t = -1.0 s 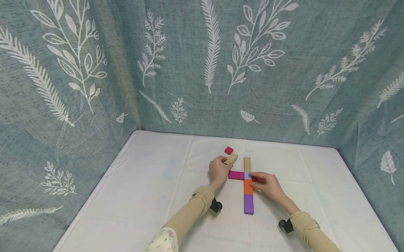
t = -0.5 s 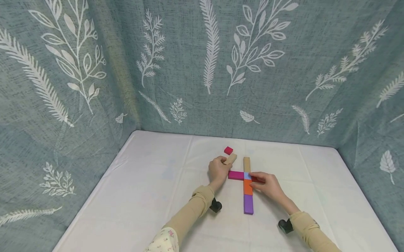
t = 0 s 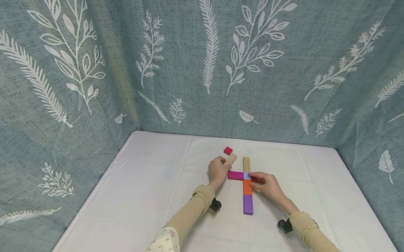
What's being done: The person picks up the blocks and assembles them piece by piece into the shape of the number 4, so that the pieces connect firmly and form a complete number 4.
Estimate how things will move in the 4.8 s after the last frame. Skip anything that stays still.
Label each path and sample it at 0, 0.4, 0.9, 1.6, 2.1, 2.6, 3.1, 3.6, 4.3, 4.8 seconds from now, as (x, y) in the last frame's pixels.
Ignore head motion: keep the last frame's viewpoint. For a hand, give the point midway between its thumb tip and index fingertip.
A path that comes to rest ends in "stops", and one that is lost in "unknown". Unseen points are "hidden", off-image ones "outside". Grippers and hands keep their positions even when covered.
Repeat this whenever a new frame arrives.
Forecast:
left hand: (219, 162) (220, 162) (220, 163) (219, 164) (219, 162) (214, 146) (218, 128) (218, 138) (218, 146) (219, 150)

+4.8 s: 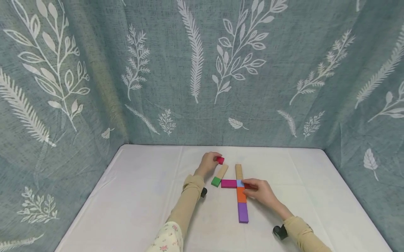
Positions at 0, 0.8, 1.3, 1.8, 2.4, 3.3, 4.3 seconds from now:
small red cube block: (220, 160) (215, 155) (215, 140) (223, 146) (228, 156) (228, 161) (227, 162)
left hand: (211, 158) (206, 153) (207, 139) (214, 144) (219, 154) (219, 159) (218, 158)

